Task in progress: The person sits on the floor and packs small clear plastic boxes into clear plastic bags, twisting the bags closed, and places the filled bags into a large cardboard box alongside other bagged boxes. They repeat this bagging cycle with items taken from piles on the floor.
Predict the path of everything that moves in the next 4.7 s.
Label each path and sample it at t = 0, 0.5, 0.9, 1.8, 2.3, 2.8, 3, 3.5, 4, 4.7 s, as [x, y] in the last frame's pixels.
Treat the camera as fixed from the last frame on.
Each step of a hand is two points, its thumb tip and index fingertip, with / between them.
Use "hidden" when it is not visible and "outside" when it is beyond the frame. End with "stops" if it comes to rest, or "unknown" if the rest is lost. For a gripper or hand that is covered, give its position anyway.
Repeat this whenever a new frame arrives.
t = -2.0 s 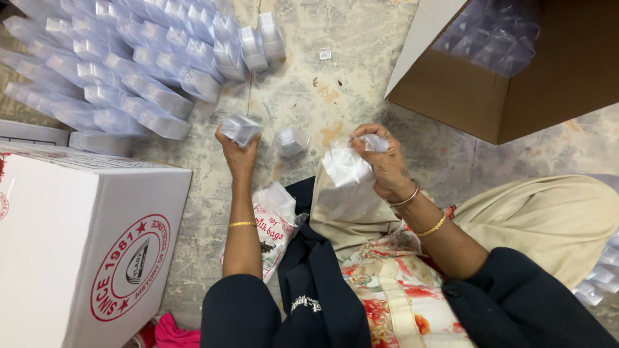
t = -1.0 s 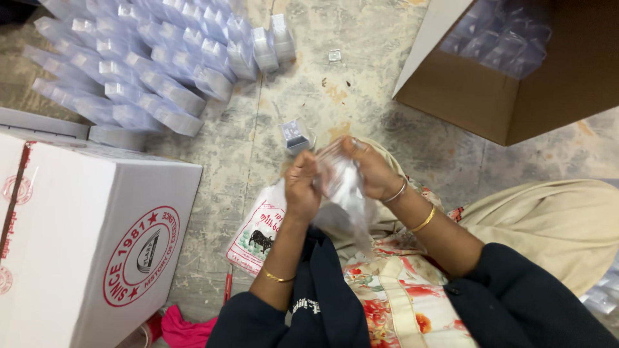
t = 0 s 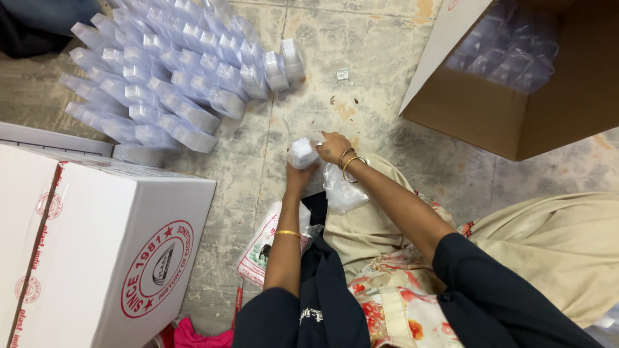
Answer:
bunch of clear plastic bags: [343, 189] [385, 193] [482, 174] [434, 143] [414, 152] [407, 154] [395, 158] [385, 165] [383, 163] [380, 184]
stack of clear plastic boxes: [303, 153] [391, 132] [541, 49] hidden hidden hidden hidden hidden hidden hidden
bagged stack of clear boxes: [305, 164] [376, 158] [498, 98] hidden hidden hidden hidden hidden hidden hidden
clear plastic bag: [304, 155] [379, 140] [515, 67] hidden hidden hidden hidden hidden hidden hidden
stack of clear plastic boxes: [292, 61] [292, 61] [292, 61] [293, 58] [301, 68] [313, 143] [317, 147] stops
left hand: [319, 160]/[303, 141] [373, 174]/[362, 132] [499, 108]/[500, 96] [295, 57]/[274, 42] [302, 72]/[311, 55] [315, 144]/[323, 136] [352, 137]/[349, 117] [369, 134]/[367, 135] [374, 135]/[369, 134] [337, 133]/[343, 142]
right hand: [307, 140]/[311, 134] [400, 157]/[391, 137] [520, 97]/[519, 86] [467, 112]/[466, 101] [428, 118]/[431, 107] [414, 119]/[420, 113] [396, 124]/[399, 122] [383, 134]/[388, 129] [383, 133]/[388, 128] [374, 137]/[370, 148]

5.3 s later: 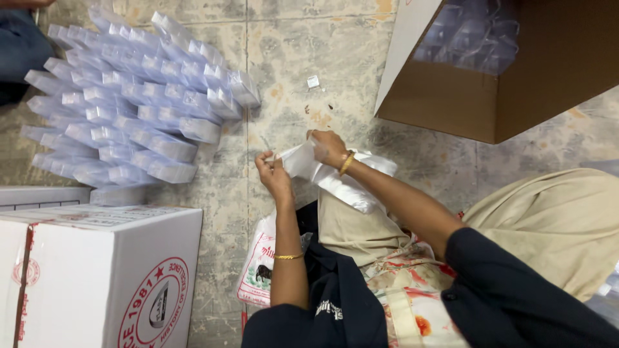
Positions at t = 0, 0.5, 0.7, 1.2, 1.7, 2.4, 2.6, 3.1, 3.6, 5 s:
bunch of clear plastic bags: [356, 182] [341, 171] [328, 163] [340, 160] [357, 161] [359, 171] [347, 185] [351, 186] [355, 203] [414, 207]
stack of clear plastic boxes: [297, 163] [297, 163] [297, 163] [297, 163] [297, 163] [297, 163] [297, 163] [297, 163] [297, 163] [324, 160]
stack of clear plastic boxes: [200, 130] [200, 130] [200, 130] [215, 132] [253, 149] [295, 163] [295, 163] [295, 163] [295, 163] [326, 143]
clear plastic bag: hidden hidden hidden hidden hidden hidden hidden [349, 183] [343, 196] [327, 146]
left hand: [280, 157]/[273, 154] [240, 146]/[221, 142] [218, 120]/[190, 109] [223, 129]/[192, 115] [265, 151]/[237, 140] [287, 170]/[257, 148] [328, 168]/[319, 156] [338, 159]/[332, 163] [318, 187]/[322, 188] [332, 154]/[317, 125]
right hand: [303, 148]/[304, 140] [310, 139]/[306, 116] [324, 135]/[323, 120] [347, 136]/[349, 125] [359, 138]/[367, 130] [360, 143]/[364, 137] [345, 153]/[352, 148] [347, 156]/[350, 150] [342, 160]/[346, 170] [410, 190]/[401, 178]

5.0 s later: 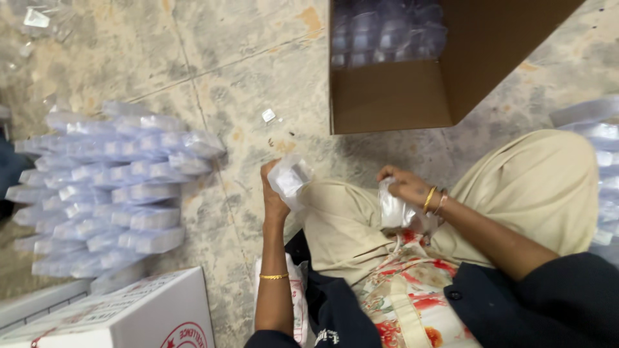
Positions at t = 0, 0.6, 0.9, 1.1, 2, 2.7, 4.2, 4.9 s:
bunch of clear plastic bags: [399, 206] [385, 225] [384, 211] [377, 198] [360, 166] [329, 189] [318, 241] [309, 230]
stack of clear plastic boxes: [294, 191] [425, 38] [433, 33] hidden hidden hidden hidden hidden
stack of clear plastic boxes: [289, 177] [429, 19] [432, 19] hidden hidden hidden hidden hidden
clear plastic bag: [290, 180] [428, 25] [431, 24] hidden hidden hidden hidden hidden
stack of clear plastic boxes: hidden hidden hidden hidden [260, 200] [259, 214] stops
left hand: [303, 181]/[280, 159] [410, 43]/[411, 37] [375, 99]/[367, 86] [259, 142]/[238, 139] [261, 186]/[255, 174] [308, 188]/[302, 187] [294, 226]/[291, 225] [284, 222]/[280, 219]
right hand: [390, 191]/[378, 181] [375, 206]/[368, 196] [370, 193]/[364, 177] [373, 178]/[371, 176] [353, 140]/[351, 124] [314, 170]/[317, 160] [297, 204]/[301, 204] [295, 211]/[297, 194]

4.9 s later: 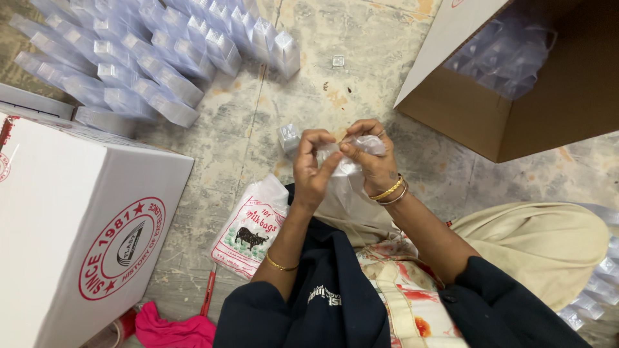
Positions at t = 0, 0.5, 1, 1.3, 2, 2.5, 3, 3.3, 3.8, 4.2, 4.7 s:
bunch of clear plastic bags: [348, 172] [344, 175] [348, 175] [347, 176] [358, 185] [356, 162] [341, 158] [360, 160] [358, 170] [357, 164] [357, 157]
clear plastic bag: hidden hidden hidden hidden [329, 173] [294, 144] stops
stack of clear plastic boxes: [174, 110] [174, 110] [174, 110] [174, 110] [174, 110] [174, 110] [174, 110] [171, 104] [230, 125] [243, 119] [294, 136]
left hand: [333, 150]/[329, 147] [331, 157]/[330, 156] [348, 151]/[344, 148] [328, 156]/[333, 164] [306, 154]/[300, 150] [276, 129]/[276, 127] [185, 100]/[144, 85] [178, 109]/[139, 86] [246, 127]/[214, 112] [269, 130]/[240, 112] [297, 150]/[264, 119]
right hand: [343, 148]/[354, 134] [347, 138]/[348, 139] [353, 133]/[346, 147] [352, 135]/[340, 146] [347, 148]/[356, 151] [299, 128]/[302, 124] [330, 120]/[331, 101] [359, 120]/[364, 116] [352, 127]/[354, 124] [359, 125]/[359, 131] [363, 115]/[367, 125]

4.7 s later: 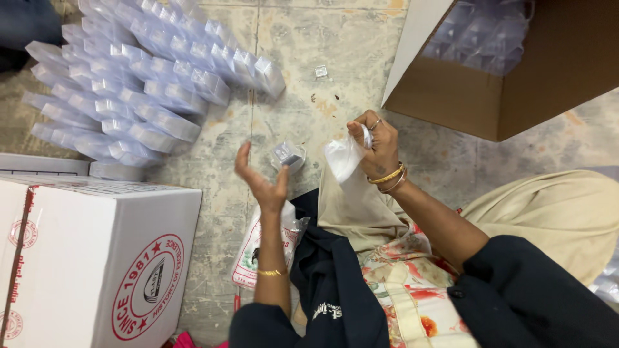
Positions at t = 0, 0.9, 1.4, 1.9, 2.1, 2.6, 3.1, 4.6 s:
bunch of clear plastic bags: [348, 164] [355, 190] [358, 200] [356, 201] [357, 200] [348, 199] [338, 194] [362, 175]
clear plastic bag: hidden hidden hidden hidden hidden hidden [300, 171] [289, 158]
left hand: [293, 167]/[256, 144] [334, 180]/[333, 164] [337, 188]/[320, 166] [333, 163]/[324, 160] [335, 167]/[326, 160] [330, 173]/[328, 170] [276, 163]/[267, 160] [259, 141]/[226, 132]
right hand: [346, 124]/[353, 132] outside/[571, 314] [355, 154]/[353, 146] [349, 153]/[353, 146] [344, 151]/[346, 156] [340, 149]/[338, 155] [316, 149]/[317, 150] [358, 134]/[362, 131]

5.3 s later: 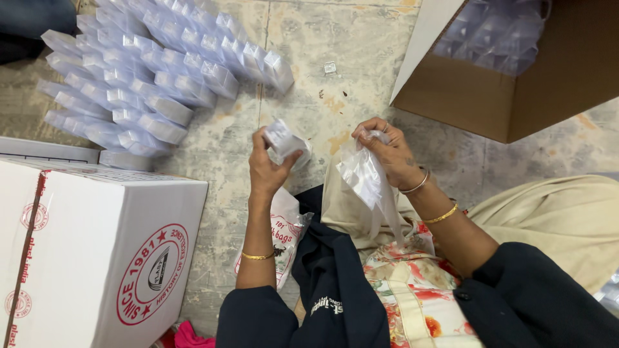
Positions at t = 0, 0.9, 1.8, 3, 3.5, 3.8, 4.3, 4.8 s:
bunch of clear plastic bags: [368, 182] [365, 185] [375, 189] [392, 189] [355, 189] [361, 198] [372, 160] [348, 174]
stack of clear plastic boxes: [281, 141] [252, 165] stops
stack of clear plastic boxes: [278, 72] [278, 72] [278, 72] [277, 63] [306, 143] stops
clear plastic bag: hidden hidden hidden hidden hidden [335, 170] [307, 144] [305, 151]
left hand: [300, 150]/[269, 128] [275, 163]/[243, 147] [265, 163]/[231, 151] [291, 66]/[266, 40] [320, 148]/[309, 128] [317, 159]/[322, 160] [294, 136]/[292, 131] [277, 159]/[253, 155]
right hand: [361, 135]/[357, 135] [354, 145]/[354, 144] [365, 147]/[364, 147] [383, 149]/[382, 152] [346, 141]/[345, 150] [342, 146]/[336, 155] [317, 134]/[318, 131] [325, 147]/[319, 126]

